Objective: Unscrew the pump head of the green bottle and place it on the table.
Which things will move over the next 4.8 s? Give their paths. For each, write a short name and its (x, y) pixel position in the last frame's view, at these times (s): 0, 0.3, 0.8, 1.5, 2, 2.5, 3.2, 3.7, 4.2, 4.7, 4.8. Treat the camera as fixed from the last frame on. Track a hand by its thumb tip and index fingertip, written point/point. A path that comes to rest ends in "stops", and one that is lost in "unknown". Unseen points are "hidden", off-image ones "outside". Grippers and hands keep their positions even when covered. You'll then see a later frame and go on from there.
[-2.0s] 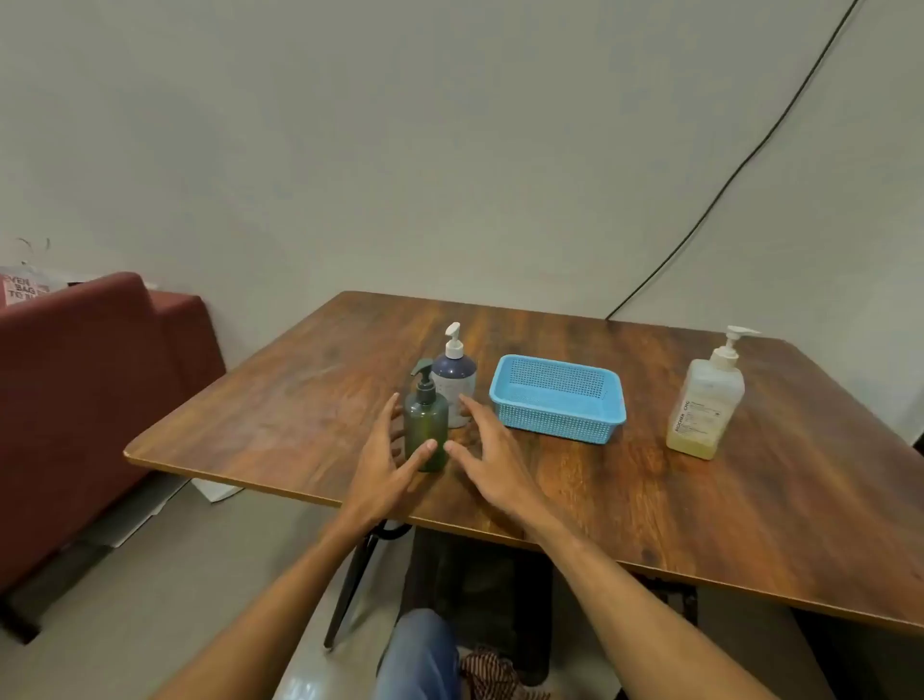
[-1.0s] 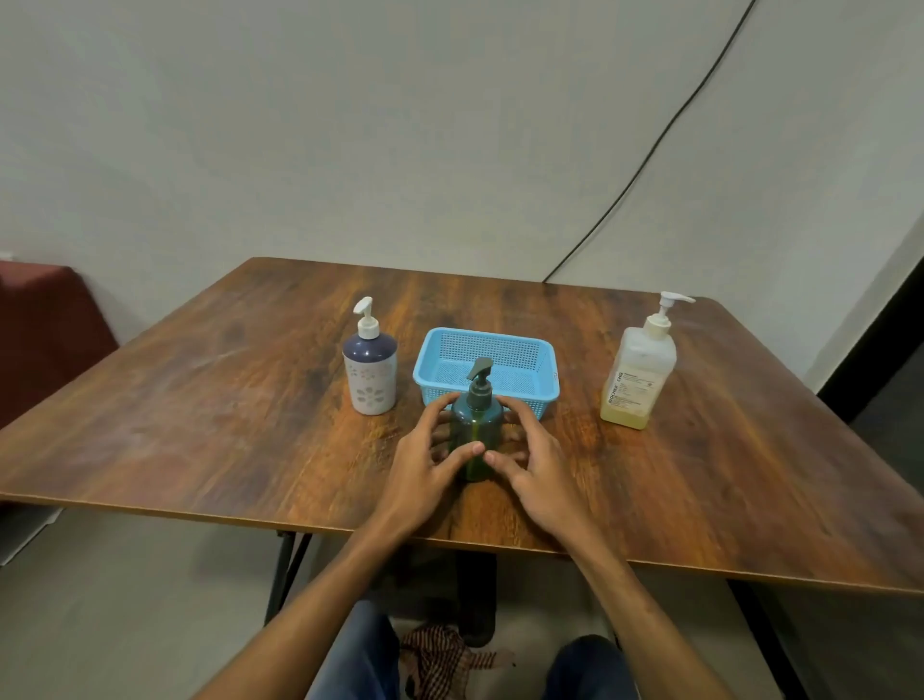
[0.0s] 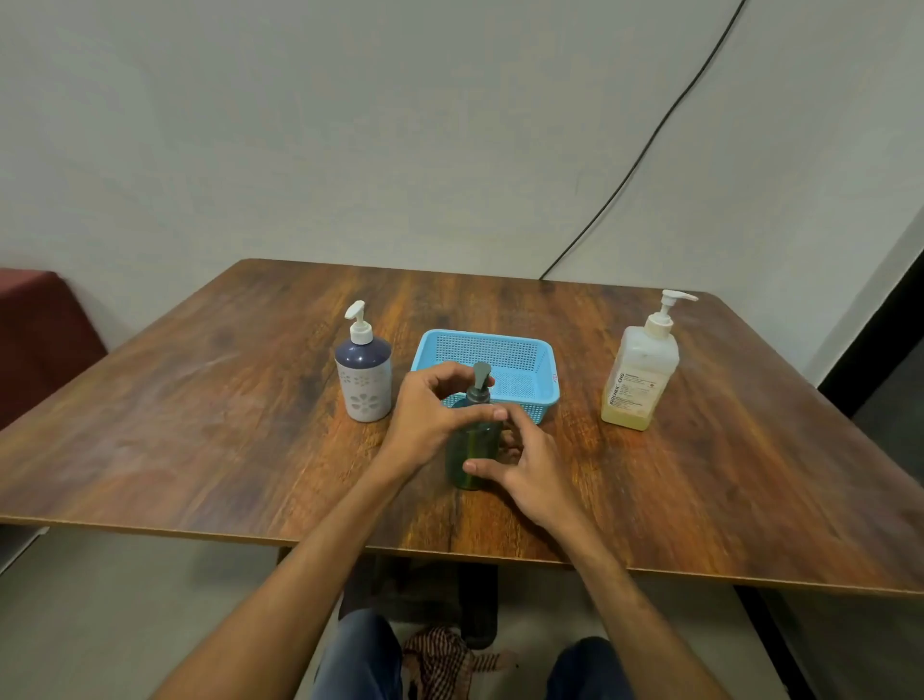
green pump head with yellow tube: (478, 394) (480, 393) (479, 390) (479, 388) (479, 383) (461, 325) (362, 352) (339, 416) (342, 437) (337, 439) (333, 453)
left hand: (502, 410)/(489, 381) (475, 405)/(482, 370) (479, 404)/(488, 375) (474, 402)/(482, 374) (500, 387)/(475, 365) (478, 328)/(455, 307) (381, 354)/(358, 331) (354, 399)/(334, 409) (367, 431)/(342, 442) (362, 420)/(339, 437) (362, 415)/(339, 441)

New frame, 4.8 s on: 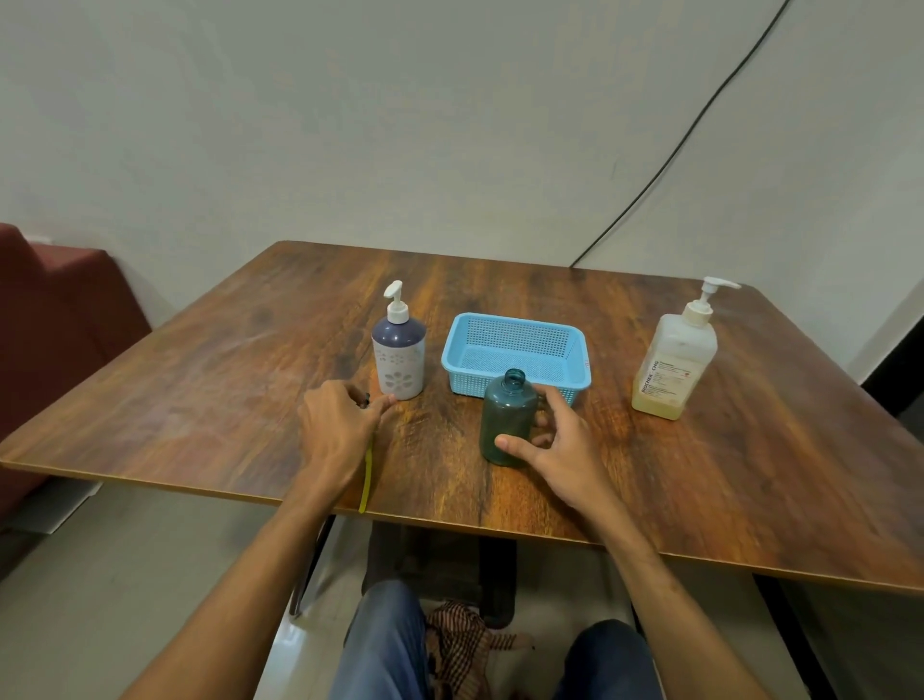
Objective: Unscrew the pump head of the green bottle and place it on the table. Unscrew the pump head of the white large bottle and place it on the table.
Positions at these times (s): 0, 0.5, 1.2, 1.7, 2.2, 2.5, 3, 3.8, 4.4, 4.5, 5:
large white bottle: (674, 367) (674, 367) (674, 367) (674, 367) (677, 365) (675, 361) (617, 412) (608, 431) stops
white pump head with tube: (697, 312) (697, 312) (697, 312) (697, 312) (695, 310) (693, 300) (633, 341) (629, 367) stops
left hand: (397, 392)/(374, 416) (447, 363)/(434, 362) (657, 331)/(640, 309) (709, 315)/(691, 291) (705, 318)/(700, 298) (702, 309)/(698, 286) (648, 349)/(641, 322) (653, 380)/(631, 354) (644, 379)/(632, 354) (650, 379)/(627, 354) (638, 417)/(617, 357)
right hand: (497, 437)/(523, 378) (514, 420)/(542, 367) (672, 355)/(708, 331) (668, 362)/(725, 326) (663, 363)/(699, 323) (660, 364)/(695, 318) (601, 412)/(635, 356) (596, 440)/(628, 381) (597, 439)/(631, 380) (596, 441)/(629, 379) (661, 374)/(662, 339)

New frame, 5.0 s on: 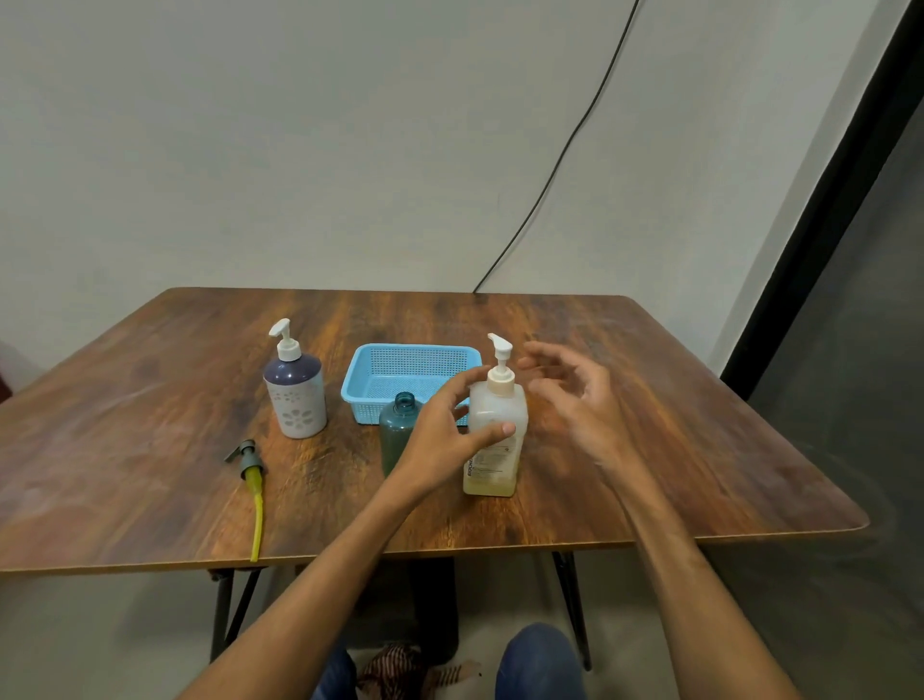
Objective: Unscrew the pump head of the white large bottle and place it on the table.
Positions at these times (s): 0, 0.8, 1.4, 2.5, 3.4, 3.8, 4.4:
white pump head with tube: (501, 377) (502, 376) (502, 374) (502, 369) (528, 314) (550, 299) (607, 295)
right hand: (528, 380)/(526, 349) (473, 390)/(500, 372) (480, 384)/(502, 377) (482, 379)/(504, 357) (520, 324)/(530, 301) (539, 307)/(550, 284) (596, 301)/(614, 280)

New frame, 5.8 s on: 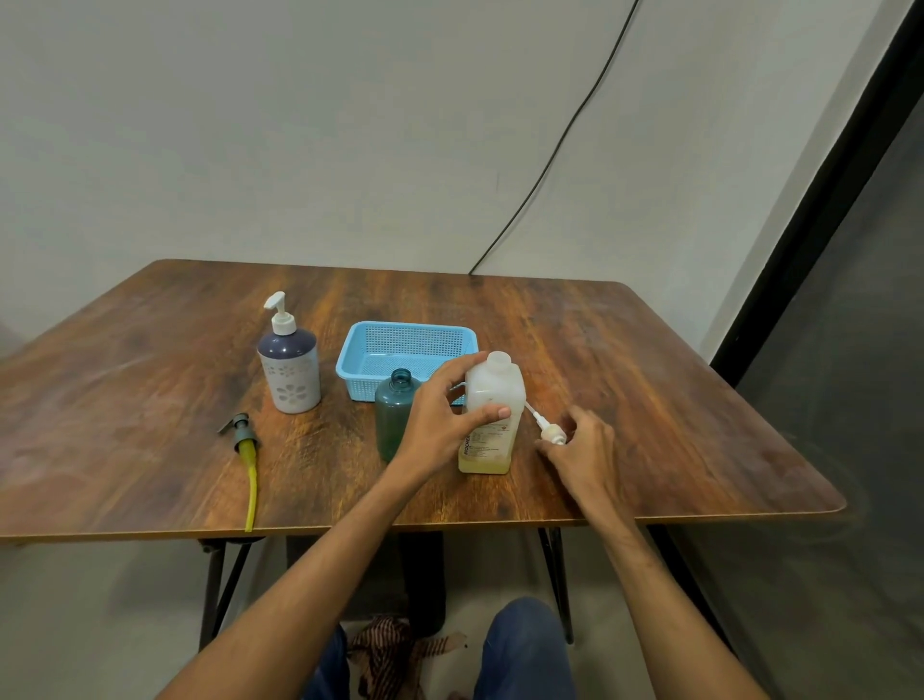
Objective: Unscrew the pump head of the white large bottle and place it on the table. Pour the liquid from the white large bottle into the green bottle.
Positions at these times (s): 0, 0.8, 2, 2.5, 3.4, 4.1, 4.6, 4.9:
green translucent bottle: (394, 417) hidden (384, 390) stops
large white bottle: (492, 417) (490, 416) (467, 359) (460, 342) (462, 336) stops
white pump head with tube: (553, 434) (525, 440) stops
left hand: (508, 406)/(487, 352) (473, 398)/(449, 346) (410, 399)/(378, 347) (404, 398)/(377, 343) (406, 402)/(379, 346) stops
right hand: (534, 440)/(556, 428) (503, 423)/(518, 365) (451, 400)/(476, 321) (458, 381)/(463, 306) (491, 363)/(467, 302) (492, 359)/(467, 296) stops

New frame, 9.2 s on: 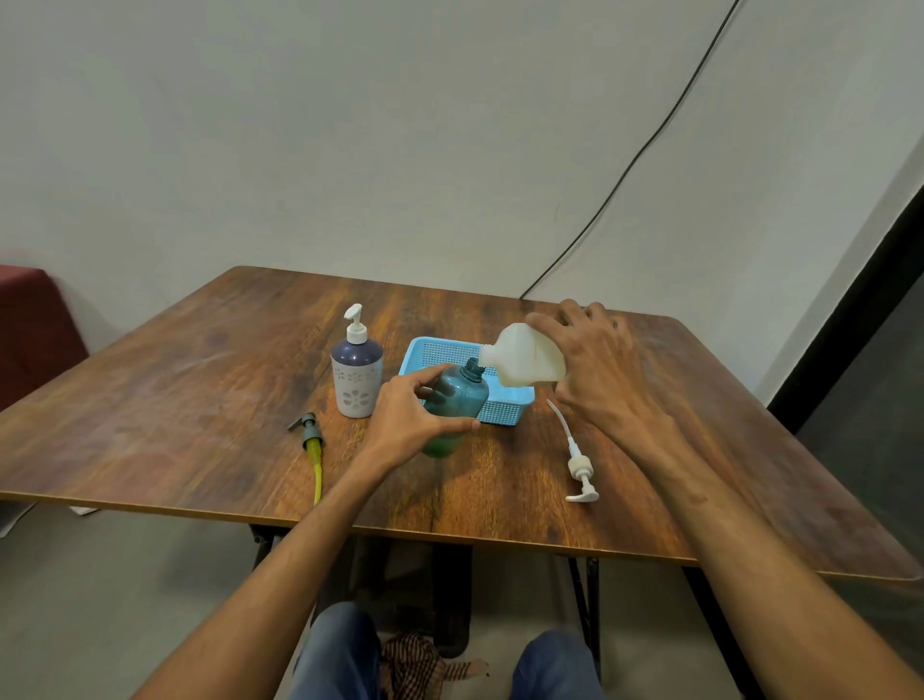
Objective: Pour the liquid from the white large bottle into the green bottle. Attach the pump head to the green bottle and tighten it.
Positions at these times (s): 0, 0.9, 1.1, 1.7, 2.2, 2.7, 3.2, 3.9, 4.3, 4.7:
green translucent bottle: (453, 404) (454, 405) (454, 404) (453, 404) (454, 403) (451, 401) (434, 405) (426, 429) stops
large white bottle: (527, 355) (528, 354) (528, 355) (527, 353) (528, 354) (526, 360) (527, 406) (522, 426) stops
left hand: (476, 419)/(452, 364) (476, 418)/(453, 362) (476, 419)/(453, 362) (475, 416)/(450, 361) (476, 417)/(451, 361) (474, 414)/(445, 360) (456, 419)/(425, 371) (453, 445)/(421, 392) (448, 446)/(416, 386) (387, 400)/(368, 364)
right hand: (559, 380)/(535, 319) (559, 380)/(535, 320) (559, 378)/(535, 320) (556, 376)/(534, 317) (555, 378)/(533, 318) (526, 398)/(532, 325) (501, 427)/(541, 379) (494, 441)/(542, 400) (495, 439)/(559, 388) (445, 427)/(476, 399)

